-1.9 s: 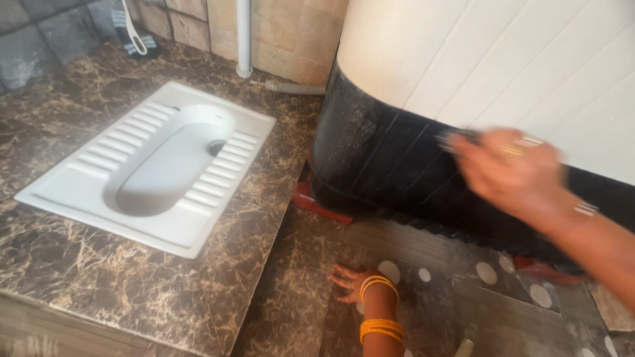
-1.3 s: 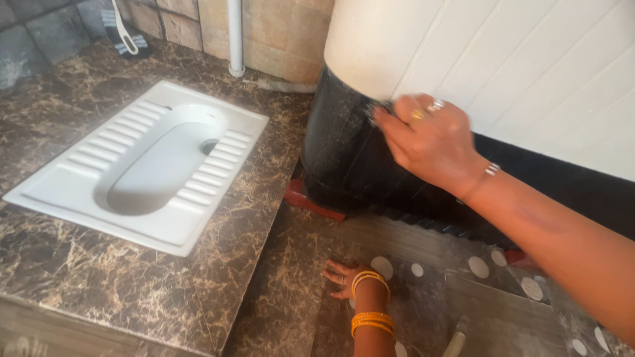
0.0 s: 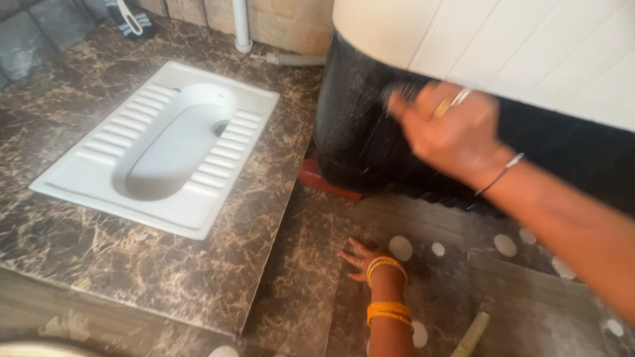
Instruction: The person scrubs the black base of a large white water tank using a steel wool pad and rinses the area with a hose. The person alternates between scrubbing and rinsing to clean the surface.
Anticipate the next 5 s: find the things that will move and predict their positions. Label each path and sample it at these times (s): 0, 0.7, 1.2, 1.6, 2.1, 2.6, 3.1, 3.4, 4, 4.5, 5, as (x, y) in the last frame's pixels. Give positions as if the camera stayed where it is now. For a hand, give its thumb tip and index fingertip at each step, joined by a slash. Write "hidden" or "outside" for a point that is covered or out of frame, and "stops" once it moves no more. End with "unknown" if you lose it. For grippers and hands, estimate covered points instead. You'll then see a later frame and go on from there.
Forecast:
steel wool pad: (397, 95) (377, 150) (411, 132) (397, 172) (448, 131) (485, 113) (495, 134) (487, 152) (492, 140) (469, 170) (467, 192)
left hand: (395, 275)/(378, 246) (408, 284)/(373, 243) (400, 283)/(370, 244) (380, 306)/(360, 265) (404, 287)/(373, 252) (408, 289)/(366, 246) (409, 287)/(365, 243) (407, 288)/(372, 249) (402, 291)/(366, 250) (401, 285)/(366, 246) (405, 289)/(373, 255)
right hand: (397, 117)/(419, 132) (391, 154)/(391, 152) (416, 145)/(423, 152) (404, 175)/(398, 170) (451, 150)/(460, 160) (474, 145)/(483, 160) (497, 146)/(502, 158) (488, 168)/(492, 178) (494, 157)/(501, 167) (469, 167)/(481, 185) (465, 186)/(470, 192)

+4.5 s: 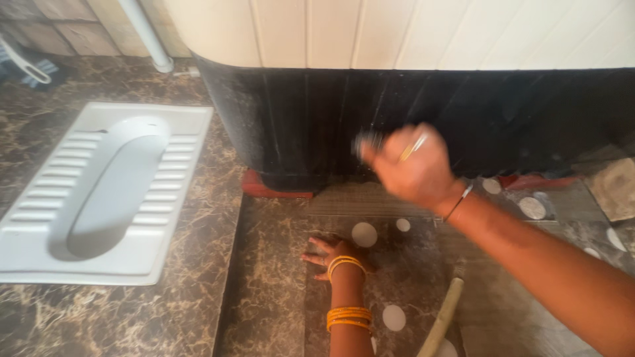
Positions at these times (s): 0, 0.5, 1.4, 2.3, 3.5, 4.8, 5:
steel wool pad: (366, 146) (376, 167) (384, 168) (420, 157) (437, 99) (409, 85) (546, 84)
right hand: (365, 143)/(382, 158) (371, 161)/(379, 166) (381, 164)/(390, 169) (419, 151)/(426, 158) (439, 126)/(444, 129) (408, 97)/(425, 103) (529, 96)/(544, 87)

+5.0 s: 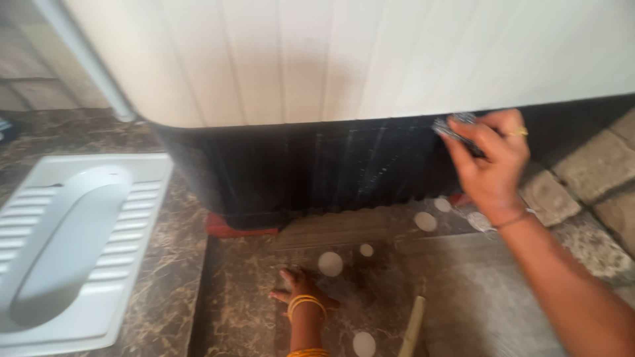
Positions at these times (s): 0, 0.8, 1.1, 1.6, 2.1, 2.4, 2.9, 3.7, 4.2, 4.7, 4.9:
steel wool pad: (455, 127) (408, 201) (430, 150) (374, 256) (507, 292) (466, 300) (438, 300) (413, 272) (420, 199) (422, 141) (321, 147)
cream water hose: (414, 328) (414, 328) (414, 328) (414, 328) (404, 314) (463, 221) (368, 257) (342, 288) (434, 249) (437, 265) (366, 281)
left hand: (339, 305)/(297, 268) (338, 313)/(300, 276) (338, 310)/(295, 280) (356, 281)/(351, 286) (393, 325)/(373, 315) (429, 229)/(400, 233) (327, 234)/(299, 253) (319, 263)/(294, 274) (405, 248)/(374, 250) (411, 261)/(378, 262) (355, 277)/(328, 282)
right hand: (445, 137)/(454, 130) (407, 189)/(423, 200) (431, 165)/(433, 159) (371, 264)/(368, 249) (523, 304)/(506, 295) (481, 311)/(466, 304) (451, 305)/(439, 299) (436, 290)/(415, 276) (442, 217)/(428, 200) (450, 151)/(429, 146) (338, 161)/(333, 151)

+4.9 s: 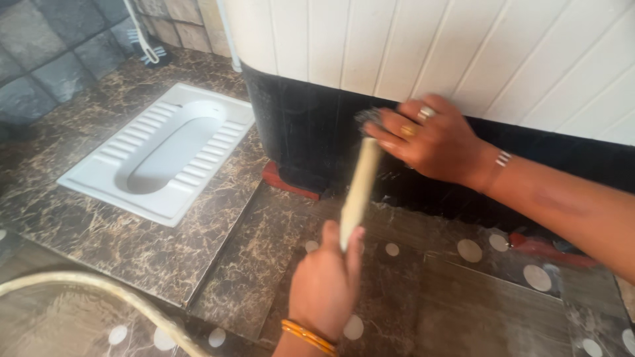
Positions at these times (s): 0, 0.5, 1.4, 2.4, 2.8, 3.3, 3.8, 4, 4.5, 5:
steel wool pad: (370, 120) (391, 147) (333, 148) (344, 125) (358, 136) (353, 150) (342, 162) (327, 155) (306, 111) (284, 118)
cream water hose: (352, 210) (361, 231) (326, 245) (324, 231) (325, 227) (334, 237) (272, 214) (275, 200) (266, 217) (250, 211)
left hand: (360, 230)/(340, 232) (368, 250)/(349, 253) (332, 264)/(318, 261) (331, 252)/(316, 261) (331, 243)/(315, 245) (338, 245)/(313, 255) (280, 213)/(268, 235) (282, 201)/(271, 220) (271, 220)/(261, 239) (263, 217)/(261, 240)
right hand: (382, 136)/(380, 126) (411, 153)/(403, 147) (347, 157)/(359, 158) (363, 156)/(367, 141) (379, 163)/(381, 143) (372, 163)/(379, 154) (356, 172)/(363, 162) (340, 165)/(346, 151) (321, 133)/(333, 121) (298, 142)/(305, 131)

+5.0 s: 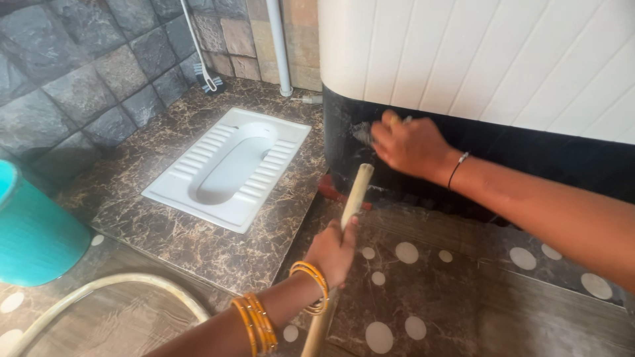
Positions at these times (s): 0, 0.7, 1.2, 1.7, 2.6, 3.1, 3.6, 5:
steel wool pad: (365, 132) (411, 192) outside outside outside (595, 271) (605, 270) (584, 268)
cream water hose: (350, 211) (361, 223) (437, 289) (453, 321) (481, 326) (584, 300) (582, 290) (587, 297)
left hand: (354, 217)/(346, 239) (366, 240)/(360, 255) (430, 317)/(418, 297) (453, 334)/(441, 317) (474, 340)/(460, 327) (580, 314)/(546, 301) (581, 307)/(548, 294) (584, 313)/(551, 303)
right hand: (378, 153)/(384, 143) (407, 203)/(410, 193) outside outside outside (598, 270)/(593, 264) (600, 272)/(592, 267) (603, 264)/(596, 266)

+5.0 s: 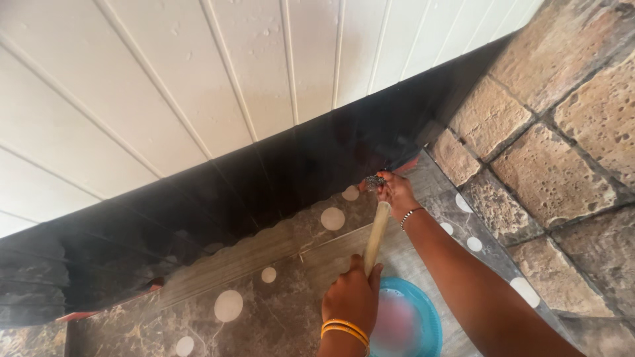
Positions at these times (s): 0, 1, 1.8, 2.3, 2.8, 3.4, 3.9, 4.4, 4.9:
steel wool pad: (374, 182) (378, 180) (403, 173) (402, 178) (408, 166) (398, 168) (402, 172) (401, 171) (397, 170)
right hand: (382, 172)/(379, 175) (386, 176)/(379, 177) (409, 173)/(408, 172) (399, 178)/(403, 174) (401, 169)/(408, 164) (399, 170)/(407, 166) (401, 181)/(411, 176) (399, 171)/(400, 171) (402, 166)/(401, 167)

